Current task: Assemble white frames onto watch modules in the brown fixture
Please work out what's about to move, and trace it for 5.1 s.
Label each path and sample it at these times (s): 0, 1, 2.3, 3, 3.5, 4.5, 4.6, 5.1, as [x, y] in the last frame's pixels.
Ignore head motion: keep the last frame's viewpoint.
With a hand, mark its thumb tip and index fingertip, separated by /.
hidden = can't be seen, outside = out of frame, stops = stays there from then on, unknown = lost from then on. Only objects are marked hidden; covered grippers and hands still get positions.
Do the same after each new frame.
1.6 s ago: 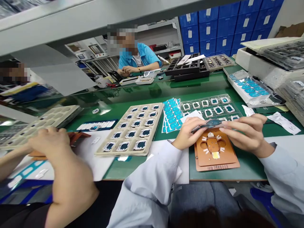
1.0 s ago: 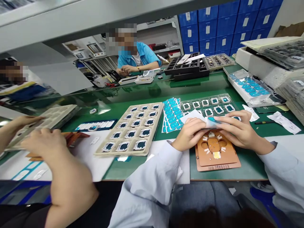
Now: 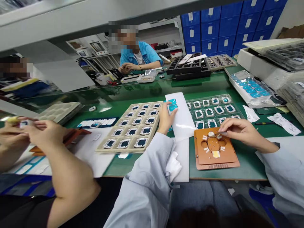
teal watch module: [221, 134] [213, 144] [213, 145] [213, 145] [213, 145] hidden hidden [213, 144]
white watch frame: [200, 125] [199, 123] [215, 130] [211, 137] [210, 139] hidden hidden [218, 146]
teal watch module: [172, 102] [171, 109] stops
left hand: [176, 110]/[172, 104] [197, 119]/[202, 118] [213, 144]/[217, 146] [206, 127]/[202, 134] [206, 128]/[202, 134] [173, 105]/[175, 116] [176, 106]/[177, 118] [192, 115]/[190, 129]
right hand: [222, 133]/[221, 130] [214, 137]/[214, 140] [218, 135]/[215, 130] [219, 145]/[216, 139] [217, 149]/[215, 144] [190, 159]/[185, 135] [190, 159]/[185, 136] [212, 158]/[204, 136]

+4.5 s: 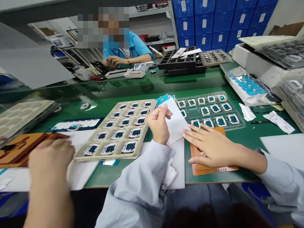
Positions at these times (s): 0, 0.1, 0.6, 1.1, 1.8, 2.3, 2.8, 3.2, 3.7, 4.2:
teal watch module: hidden hidden [211, 146] [212, 150] [208, 138] [204, 131] [207, 131] [206, 130] [204, 130] [186, 113]
white watch frame: hidden hidden [211, 146] [212, 150] [208, 138] [204, 132] [207, 131] [206, 131] [204, 131] [186, 113]
left hand: [166, 104]/[168, 116] [169, 105]/[171, 118] [187, 115]/[185, 131] [198, 130]/[197, 138] [208, 154]/[209, 131] [206, 143]/[200, 125] [205, 140]/[206, 137] [206, 139]/[205, 127] [203, 135]/[204, 124] [183, 110]/[183, 111]
right hand: [186, 164]/[180, 136] [187, 163]/[180, 138] [211, 162]/[201, 138] [212, 157]/[202, 149] [216, 132]/[212, 141] [214, 130]/[213, 135] [217, 130]/[216, 141] [213, 131]/[216, 137] [211, 130]/[214, 134] [212, 122]/[211, 120]

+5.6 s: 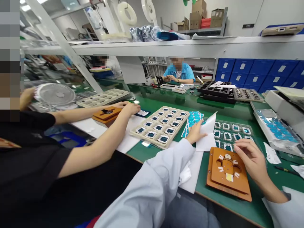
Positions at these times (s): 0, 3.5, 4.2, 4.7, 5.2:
teal watch module: hidden [235, 148] [229, 162] [230, 164] [230, 167]
left hand: [207, 135]/[204, 121] [223, 141]/[224, 138] [222, 154]/[221, 156] [226, 172]/[225, 165] [225, 189]/[233, 173]
right hand: [236, 147]/[234, 148] [239, 146]/[237, 143] [229, 155]/[228, 158] [227, 158]/[230, 159] [227, 143]/[225, 140]

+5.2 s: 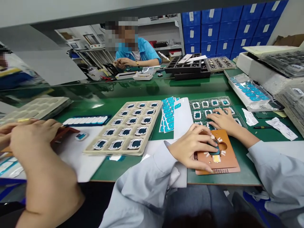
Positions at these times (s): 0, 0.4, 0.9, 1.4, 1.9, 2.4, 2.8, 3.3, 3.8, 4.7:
teal watch module: [214, 149] [214, 149] [214, 149] [214, 150] [213, 147] [213, 147] [213, 147] [217, 143] [224, 133] [210, 115]
white watch frame: hidden hidden [218, 132] [219, 131] [214, 144] [214, 146] [213, 146] [217, 142] [224, 134] [210, 115]
left hand: [214, 176]/[219, 154] [215, 173]/[217, 154] [214, 172]/[218, 153] [214, 171]/[216, 154] [218, 163]/[210, 135] [216, 158]/[210, 138] [216, 158]/[210, 139] [217, 160]/[219, 134] [217, 156]/[224, 133] [187, 117]/[178, 110]
right hand: [209, 121]/[207, 119] [214, 114]/[208, 113] [224, 134]/[225, 136] [224, 134]/[224, 123] [221, 150]/[217, 143] [218, 153]/[213, 144] [218, 153]/[216, 146] [219, 151]/[221, 140] [230, 140]/[225, 129] [215, 119]/[211, 120]

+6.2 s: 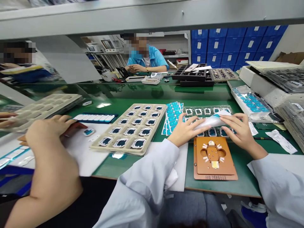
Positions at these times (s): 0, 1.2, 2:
white backing sheet: [208, 122] [177, 124] [177, 124]
teal watch module: [217, 115] [212, 153] [212, 155]
left hand: [196, 127]/[210, 126] [203, 149]/[208, 156] [215, 169]/[211, 161]
right hand: [223, 126]/[217, 118] [215, 150]/[212, 150] [225, 136]/[217, 138]

